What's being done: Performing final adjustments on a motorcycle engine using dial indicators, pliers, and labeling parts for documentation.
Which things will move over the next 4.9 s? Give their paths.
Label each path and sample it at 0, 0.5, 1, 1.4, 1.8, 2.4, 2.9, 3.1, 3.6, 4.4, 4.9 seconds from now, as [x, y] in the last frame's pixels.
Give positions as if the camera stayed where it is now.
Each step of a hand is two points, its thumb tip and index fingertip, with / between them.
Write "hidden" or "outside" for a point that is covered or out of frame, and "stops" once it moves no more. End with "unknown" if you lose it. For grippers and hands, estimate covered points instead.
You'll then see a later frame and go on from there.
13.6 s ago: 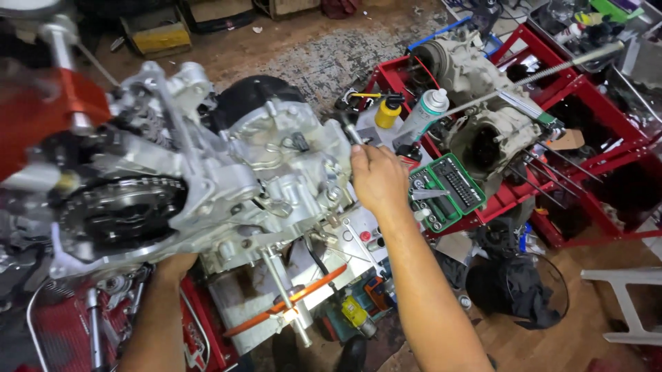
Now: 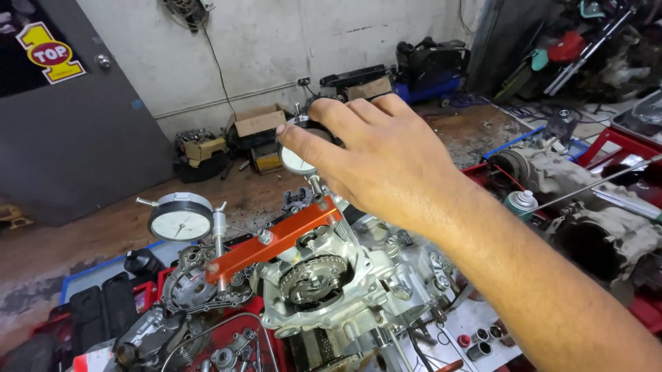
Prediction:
silver combination wrench: [455, 346] [455, 346] [455, 346] [455, 346] [455, 346] [455, 346] outside outside [526, 355] [528, 355] outside
right hand: [337, 167]/[289, 128] [342, 170]/[326, 118] outside outside outside outside outside outside outside outside outside

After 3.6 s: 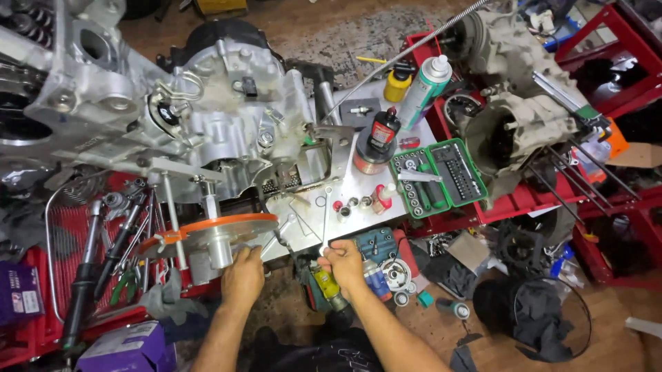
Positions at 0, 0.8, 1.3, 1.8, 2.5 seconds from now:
silver combination wrench: [327, 219] [327, 218] [275, 250] [270, 247] [249, 246]
left hand: [259, 264]/[259, 245] [269, 265]/[268, 249] [275, 269]/[276, 254] [271, 269]/[275, 256] [256, 264]/[262, 256]
right hand: [328, 250]/[331, 245] [320, 254]/[328, 244] [308, 237]/[309, 231] stops

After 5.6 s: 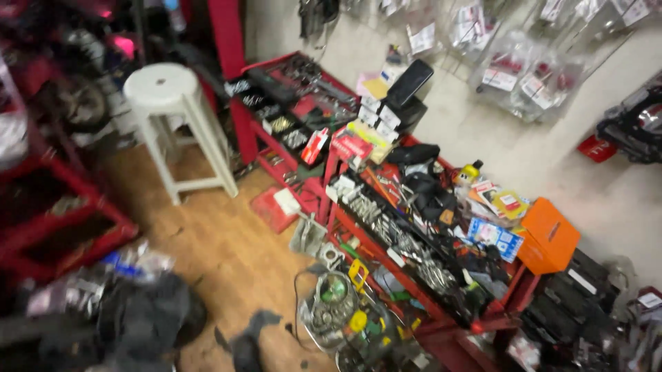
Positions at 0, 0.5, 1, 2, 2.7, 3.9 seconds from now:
pink and yellow receipt pad: [370, 87] [370, 87] [370, 87] [379, 90] [373, 86] [292, 68]

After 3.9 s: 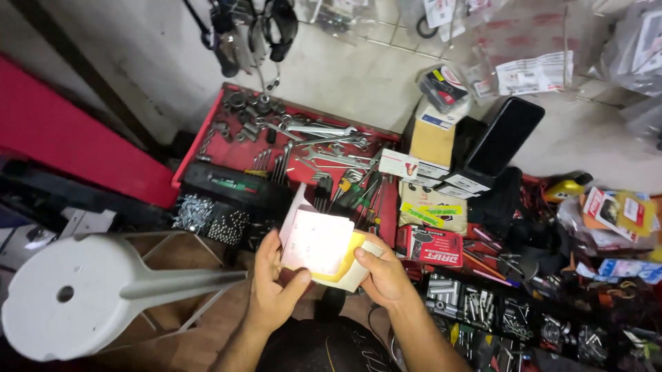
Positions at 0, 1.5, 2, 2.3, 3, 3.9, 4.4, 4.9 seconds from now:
pink and yellow receipt pad: [325, 246] [262, 310] [264, 306] [261, 314] [280, 323] [291, 334] [314, 348] [323, 331]
left hand: [305, 275]/[274, 233] [224, 335]/[234, 306] [251, 328]/[250, 284] [249, 311]/[264, 288] [267, 339]/[276, 310] [282, 336]/[286, 319] [297, 353]/[302, 333] [292, 351]/[304, 317]
right hand: [355, 253]/[346, 235] [336, 303]/[318, 293] outside/[255, 353] [265, 368]/[266, 322] [306, 348]/[310, 326] outside/[313, 348] [343, 289]/[343, 279] [385, 306]/[352, 275]

